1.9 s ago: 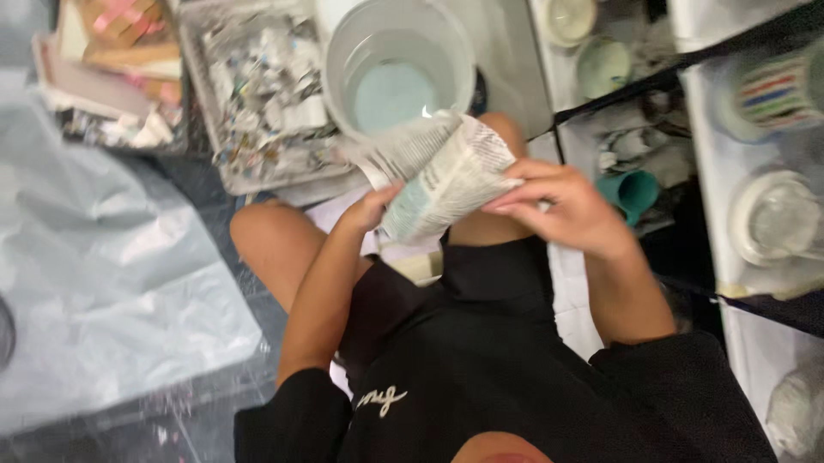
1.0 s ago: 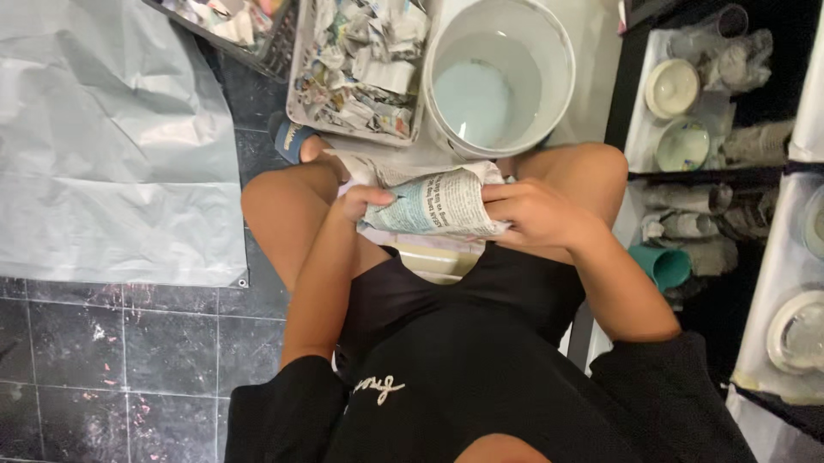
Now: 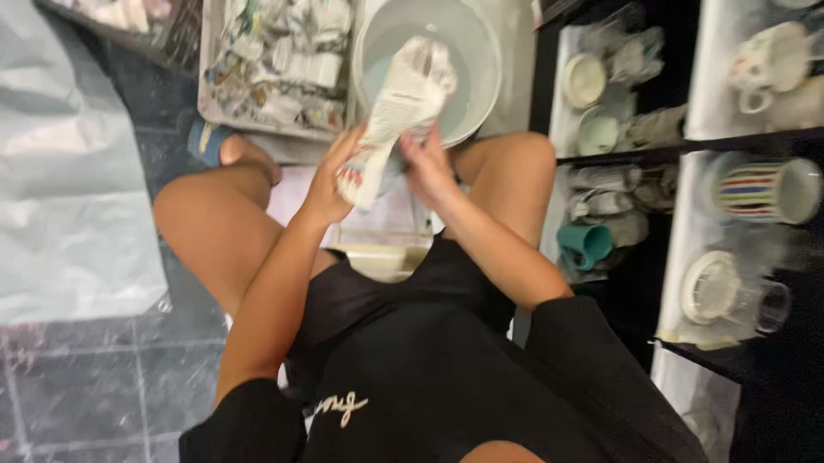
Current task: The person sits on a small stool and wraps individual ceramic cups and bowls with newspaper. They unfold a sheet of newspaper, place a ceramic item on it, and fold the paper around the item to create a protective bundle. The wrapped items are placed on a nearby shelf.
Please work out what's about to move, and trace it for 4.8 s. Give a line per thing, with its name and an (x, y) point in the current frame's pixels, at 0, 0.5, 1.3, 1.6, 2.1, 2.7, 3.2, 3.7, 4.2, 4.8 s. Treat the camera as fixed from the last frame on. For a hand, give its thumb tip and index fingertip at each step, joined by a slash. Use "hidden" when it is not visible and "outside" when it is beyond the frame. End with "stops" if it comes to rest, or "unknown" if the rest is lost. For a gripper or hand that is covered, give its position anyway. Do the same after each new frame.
newspaper sheet: (397, 118) (377, 126) (378, 91) (441, 99) (525, 179) (497, 267) (494, 240) (461, 224) (422, 168) (357, 169)
tall clear drinking glass: hidden hidden (417, 123) (444, 129) hidden hidden hidden hidden hidden hidden
left hand: (362, 165)/(366, 134) (322, 130)/(329, 136) (419, 146)/(404, 90) (433, 156)/(426, 102) (582, 95)/(586, 59) (656, 139)/(658, 126) (643, 148)/(649, 134) (631, 117)/(647, 88) (393, 119)/(404, 106) (317, 154)/(327, 136)
right hand: (412, 137)/(416, 105) (435, 127)/(420, 123) (442, 127)/(419, 117) (485, 133)/(463, 137) (568, 233)/(558, 202) (558, 263)/(538, 267) (552, 228)/(530, 227) (548, 188)/(529, 177) (474, 123)/(459, 109) (391, 138)/(386, 108)

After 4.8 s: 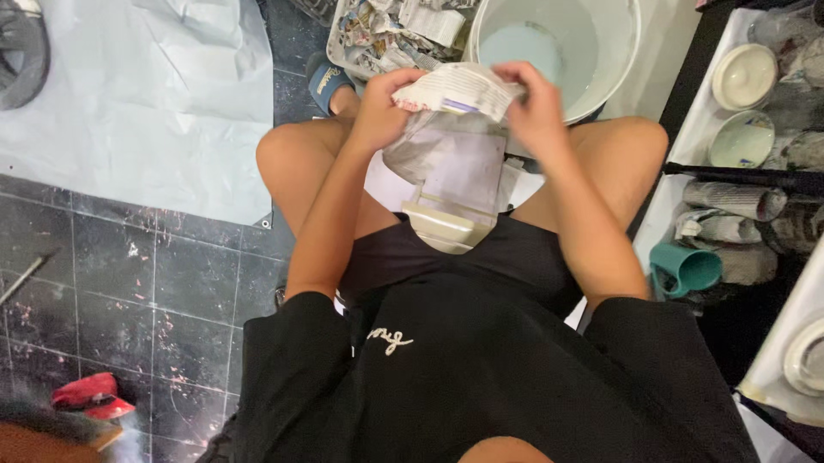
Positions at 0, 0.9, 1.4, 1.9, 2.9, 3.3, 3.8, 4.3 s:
newspaper sheet: (453, 122) (425, 92) (461, 80) (473, 95) (473, 109) (479, 102) (469, 92) (458, 88)
left hand: (417, 100)/(430, 82) (402, 118)/(418, 95) (398, 76)/(391, 52) (392, 80)/(398, 81) (345, 45)/(351, 23) (400, 75)/(414, 70) (396, 85)/(401, 68) (406, 83)/(408, 63)
right hand: (498, 92)/(499, 58) (480, 112)/(502, 45) (533, 60)/(529, 51) (564, 61)/(567, 65) (581, 72)/(583, 84) (581, 73)/(584, 86) (612, 48)/(620, 34) (579, 75)/(571, 91)

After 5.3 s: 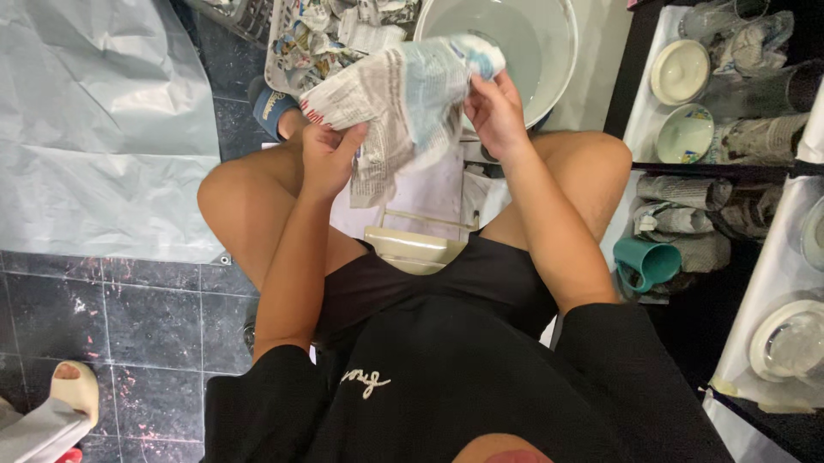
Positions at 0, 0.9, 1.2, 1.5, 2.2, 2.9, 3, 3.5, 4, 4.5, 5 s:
newspaper sheet: (402, 109) (425, 92) (408, 100) (401, 104) (367, 105) (359, 121) (350, 119) (361, 90) (367, 98) (383, 105) (404, 124)
left hand: (366, 126)/(366, 107) (349, 94)/(347, 90) (343, 97)/(333, 74) (332, 102)/(321, 75) (310, 101)/(308, 67) (307, 122)/(327, 83) (304, 121)/(316, 79) (293, 105)/(245, 67) (268, 89)/(263, 60) (275, 109)/(244, 69) (399, 152)/(401, 110)
right hand: (478, 75)/(477, 59) (511, 69)/(498, 57) (494, 81)/(490, 72) (482, 101)/(474, 96) (463, 127)/(432, 125) (416, 144)/(401, 132) (419, 147)/(403, 139) (470, 78)/(462, 69) (461, 102)/(460, 84) (468, 121)/(496, 51) (469, 140)/(454, 126)

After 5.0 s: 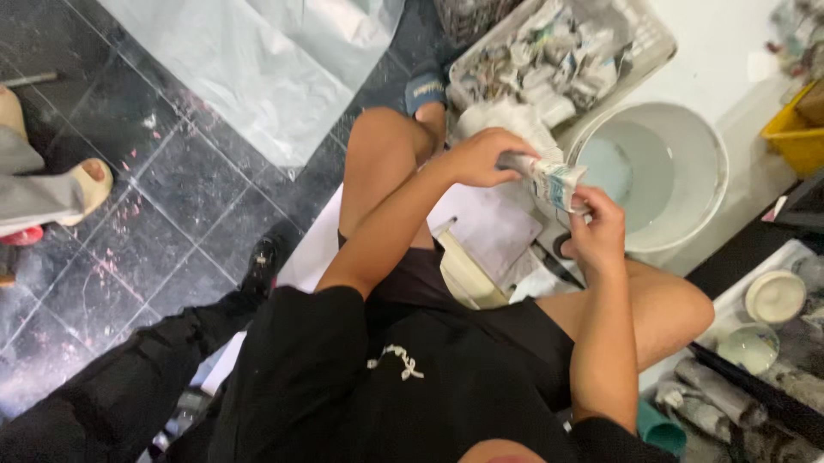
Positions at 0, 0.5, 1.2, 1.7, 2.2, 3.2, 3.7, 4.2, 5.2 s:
newspaper sheet: (534, 165) (532, 178) (514, 147) (535, 167) (570, 211) (553, 207) (533, 202) (533, 196) (536, 176)
left hand: (518, 183)/(545, 153) (511, 177)/(515, 167) (520, 167)/(526, 163) (526, 173)/(533, 165) (521, 154)/(521, 144) (512, 157)/(513, 143) (509, 192)/(512, 177) (501, 164)/(490, 167) (526, 163)/(526, 136)
right hand: (574, 210)/(571, 191) (567, 203)/(560, 190) (537, 195)/(559, 163) (553, 189)/(558, 178) (670, 195)/(672, 191) (654, 199)/(654, 196) (549, 221)/(565, 197) (596, 195)/(612, 184) (587, 181)/(584, 181)

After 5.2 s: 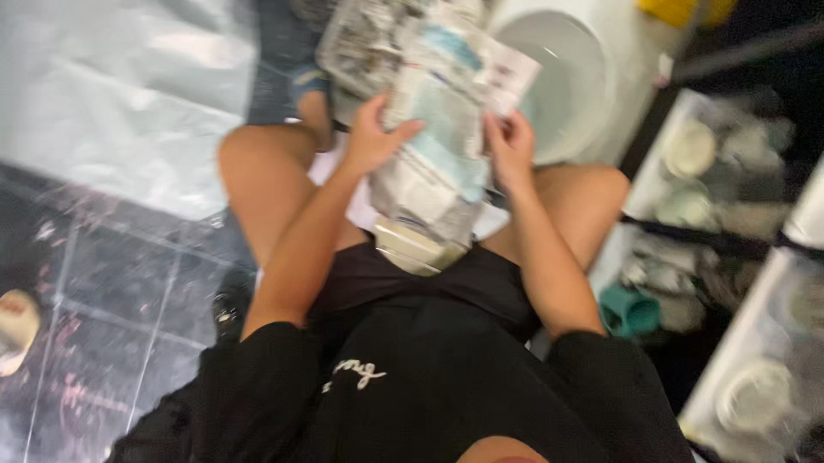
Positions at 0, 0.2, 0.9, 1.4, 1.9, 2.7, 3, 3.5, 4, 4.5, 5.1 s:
newspaper sheet: (440, 135) (450, 117) (436, 114) (432, 125) (449, 149) (427, 159) (434, 138) (433, 126) (438, 146) (440, 156) (439, 133)
left hand: (422, 128)/(411, 100) (414, 127)/(409, 119) (394, 100)/(395, 108) (390, 115)/(395, 107) (400, 116)/(405, 111) (418, 150)/(430, 110) (406, 118)/(407, 105) (409, 134)/(412, 124) (415, 146)/(414, 145) (430, 158)/(429, 129) (423, 132)/(425, 115)
right hand: (490, 120)/(488, 120) (509, 105)/(516, 91) (478, 117)/(487, 98) (479, 118)/(474, 120) (504, 126)/(490, 116) (440, 164)/(437, 157) (453, 148)/(454, 134) (463, 134)/(464, 118) (501, 122)/(485, 100) (456, 145)/(452, 115) (451, 138)/(448, 126)

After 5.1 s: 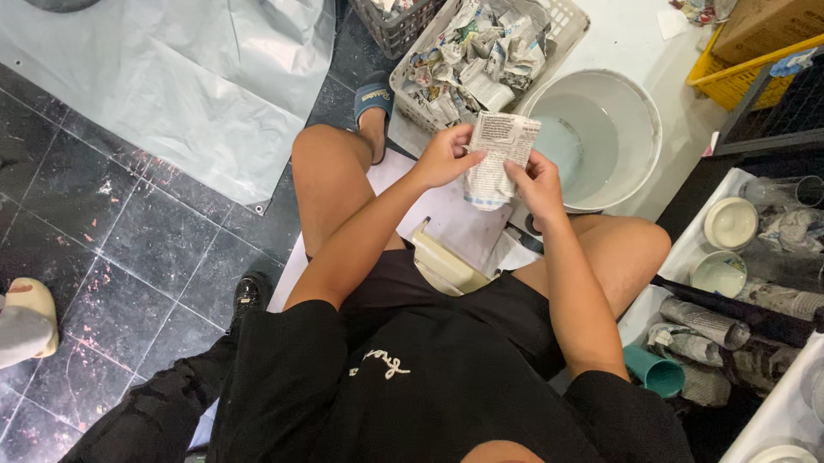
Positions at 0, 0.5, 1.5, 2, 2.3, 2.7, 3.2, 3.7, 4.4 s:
newspaper sheet: (497, 158) (497, 175) (497, 168) (492, 171) (491, 181) (502, 167) (498, 175) (740, 87) hidden
left hand: (484, 154)/(488, 139) (472, 163)/(488, 166) (484, 161)/(489, 151) (477, 166)/(485, 163) (472, 174)/(489, 179) (496, 172)/(503, 155) (504, 179)/(501, 167) (476, 155)/(485, 130) (549, 204)/(572, 197)
right hand: (508, 165)/(507, 154) (512, 168)/(511, 161) (506, 165)/(506, 163) (512, 185)/(502, 165) (490, 196)/(504, 168) (507, 179)/(509, 161) (519, 188)/(508, 171) (680, 80)/(699, 61) (635, 192)/(676, 160)

